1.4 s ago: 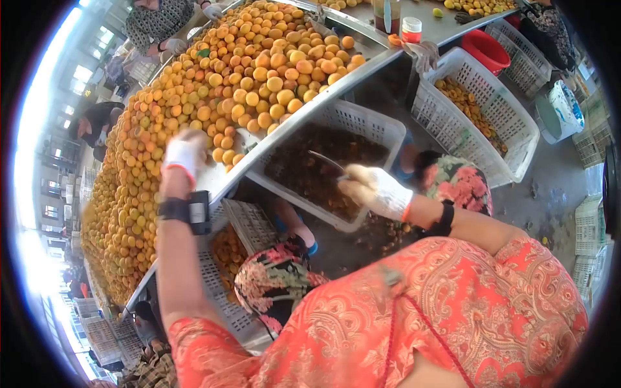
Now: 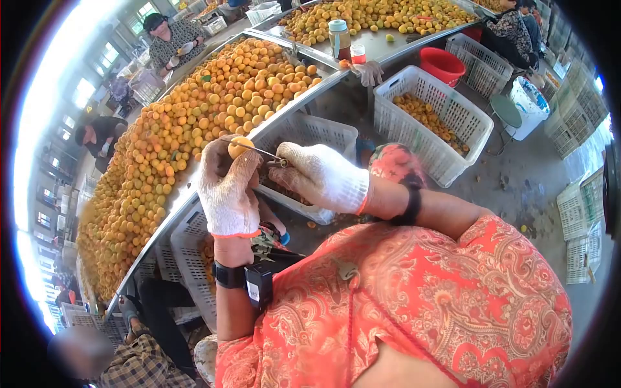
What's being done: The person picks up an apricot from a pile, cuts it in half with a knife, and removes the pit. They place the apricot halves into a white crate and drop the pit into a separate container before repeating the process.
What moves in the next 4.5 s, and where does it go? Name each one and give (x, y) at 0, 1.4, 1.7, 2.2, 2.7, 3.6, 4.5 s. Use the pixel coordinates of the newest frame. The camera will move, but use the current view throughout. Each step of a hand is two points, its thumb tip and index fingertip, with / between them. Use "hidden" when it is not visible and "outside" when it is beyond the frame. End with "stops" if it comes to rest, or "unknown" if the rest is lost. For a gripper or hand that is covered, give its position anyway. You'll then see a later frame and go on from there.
red-handled pitting knife: (276, 158) (309, 148) (319, 150) (309, 158) (328, 112) (321, 136) (329, 131)
orange apricot: (241, 148) (293, 136) (295, 130) (290, 147) (308, 122) hidden (319, 192)
left hand: (248, 151)/(241, 137) (280, 135)/(298, 132) (280, 128)/(300, 129) (269, 141)/(294, 143) (315, 148)/(311, 119) (308, 147)/(334, 146) (299, 144)/(312, 144)
right hand: (275, 178)/(285, 168) (309, 172)/(312, 135) (319, 169)/(316, 135) (310, 184)/(309, 161) (310, 132)/(329, 128) (323, 154)/(335, 143) (322, 145)/(324, 130)

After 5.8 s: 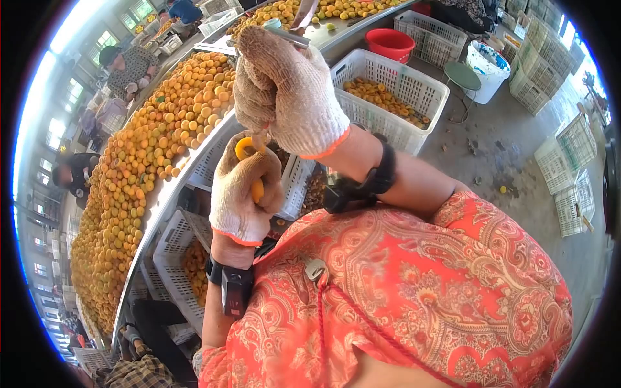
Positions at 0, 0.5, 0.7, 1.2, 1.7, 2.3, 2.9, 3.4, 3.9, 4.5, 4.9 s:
red-handled pitting knife: (290, 41) (296, 45) (286, 48) (291, 37) (299, 49) (291, 57) (279, 62) (275, 63) (276, 72) (291, 66) (289, 50)
orange apricot: (249, 161) (250, 156) (249, 153) (251, 156) (260, 162) (263, 165) (261, 174) (273, 185) (259, 169) (247, 154) (241, 146)
left hand: (261, 156)/(262, 145) (263, 146)/(262, 153) (258, 139)/(255, 150) (260, 138)/(267, 146) (264, 153)/(275, 149) (270, 160)/(274, 147) (273, 162)/(268, 157) (286, 168)/(285, 163) (289, 163)/(286, 145) (281, 148)/(271, 141) (251, 134)/(251, 131)
right hand: (250, 30)/(269, 82) (247, 45)/(243, 66) (236, 45)/(235, 66) (259, 30)/(246, 75) (252, 49)/(258, 75) (240, 58)/(244, 84) (229, 71)/(237, 98) (240, 74)/(258, 100) (245, 82)/(255, 98) (263, 71)/(268, 83) (264, 67)/(262, 75)

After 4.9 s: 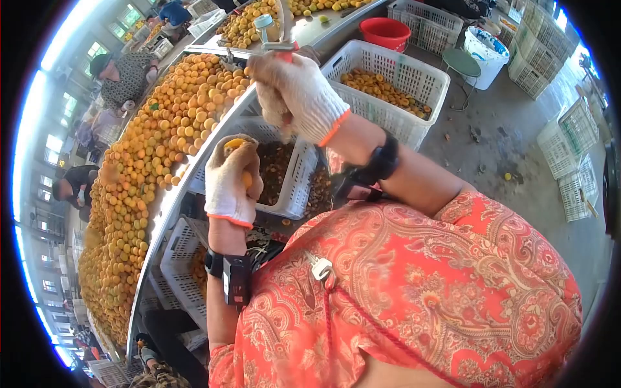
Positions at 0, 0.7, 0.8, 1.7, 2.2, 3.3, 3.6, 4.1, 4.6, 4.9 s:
red-handled pitting knife: (283, 49) (239, 143) (242, 140) (255, 134) (234, 153) (261, 134) (277, 139) (282, 154) (287, 159) (285, 159)
orange apricot: (239, 157) (249, 184) (252, 187) (255, 177) (256, 187) (177, 211) (182, 221) hidden hidden hidden
left hand: (249, 144)/(248, 140) (224, 142)/(247, 156) (222, 147)/(249, 162) (224, 139)/(249, 138) (220, 147)/(235, 137) (145, 209)/(169, 186) (156, 219)/(180, 202) (152, 259)/(152, 257) (170, 183)/(166, 175) (179, 179)/(181, 175)
right hand: (256, 71)/(255, 80) (248, 160)/(246, 142) (252, 158)/(244, 138) (252, 152)/(250, 139) (244, 168)/(226, 145) (261, 149)/(264, 145) (275, 153)/(278, 155) (279, 163)/(281, 165) (285, 167)/(292, 167) (283, 167)/(289, 167)

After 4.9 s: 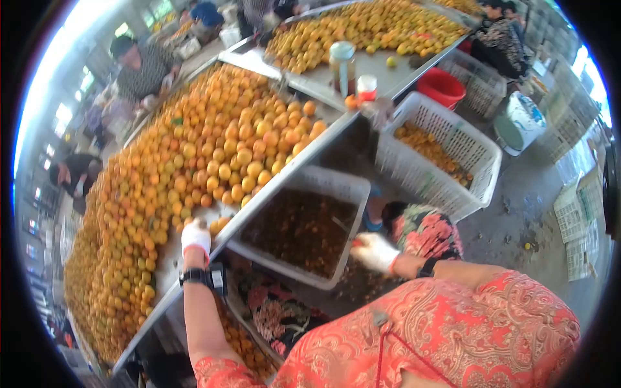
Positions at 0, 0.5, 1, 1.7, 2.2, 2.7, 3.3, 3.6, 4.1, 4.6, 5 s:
red-handled pitting knife: (354, 240) (359, 235) (372, 299) (377, 304) (367, 296) (378, 298) (369, 297) (373, 280) (385, 289) (388, 299) (384, 303)
yellow-orange apricot: (200, 222) (191, 255) (300, 318) (341, 326) (356, 318) (363, 299) (355, 285) (374, 283) (380, 286) (384, 296) (374, 298)
left hand: (204, 228)/(205, 221) (193, 266)/(179, 240) (310, 336)/(283, 289) (353, 339)/(327, 298) (364, 334)/(339, 285) (348, 315)/(360, 280) (322, 294)/(355, 258) (363, 295)/(384, 267) (382, 299)/(382, 265) (366, 316)/(389, 275) (359, 320)/(375, 274)
right hand: (352, 251)/(356, 248) (360, 249)/(362, 246) (380, 316)/(378, 309) (373, 327)/(384, 309) (367, 320)/(377, 304) (379, 324)/(370, 282) (373, 313)/(367, 291) (372, 306)/(374, 286) (384, 310)/(383, 290) (386, 321)/(391, 295) (388, 324)/(386, 302)

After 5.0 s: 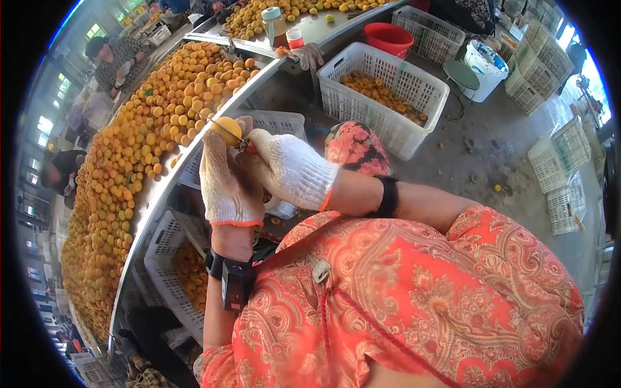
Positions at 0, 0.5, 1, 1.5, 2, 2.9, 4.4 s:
red-handled pitting knife: (243, 144) (245, 143) (252, 149) (251, 151) (254, 109) (282, 85) (241, 144)
yellow-orange apricot: (226, 131) (228, 131) (231, 134) (231, 141) (227, 157) (266, 135) (214, 150)
left hand: (205, 135)/(233, 121) (205, 131)/(238, 119) (209, 137)/(244, 129) (209, 139)/(239, 139) (226, 157)/(228, 140) (268, 145)/(255, 115) (215, 157)/(208, 136)
right hand: (246, 161)/(251, 150) (246, 161)/(246, 151) (251, 164)/(252, 142) (253, 163)/(252, 149) (237, 128)/(249, 133) (270, 98)/(272, 116) (237, 163)/(248, 158)

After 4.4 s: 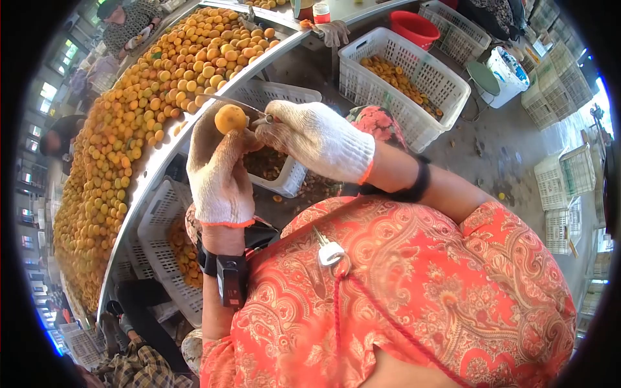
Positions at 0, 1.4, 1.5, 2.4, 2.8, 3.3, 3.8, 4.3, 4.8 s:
red-handled pitting knife: (264, 116) (268, 131) (267, 132) (264, 125) (263, 127) (270, 116) (273, 114) stops
yellow-orange apricot: (231, 120) (221, 127) (221, 126) (240, 111) (240, 114) (255, 106) (259, 102) stops
left hand: (232, 129)/(225, 103) (227, 134)/(218, 105) (227, 133)/(218, 106) (224, 114)/(245, 99) (215, 117)/(238, 100) (246, 105)/(256, 92) (245, 100)/(259, 91) (234, 97)/(263, 93) (236, 100)/(266, 96)
right hand: (258, 138)/(270, 133) (274, 147)/(279, 140) (274, 147)/(277, 139) (267, 145)/(275, 140) (271, 148)/(279, 135) (273, 135)/(275, 117) (272, 133)/(280, 122) (279, 137)/(283, 118) (277, 129)/(278, 118)

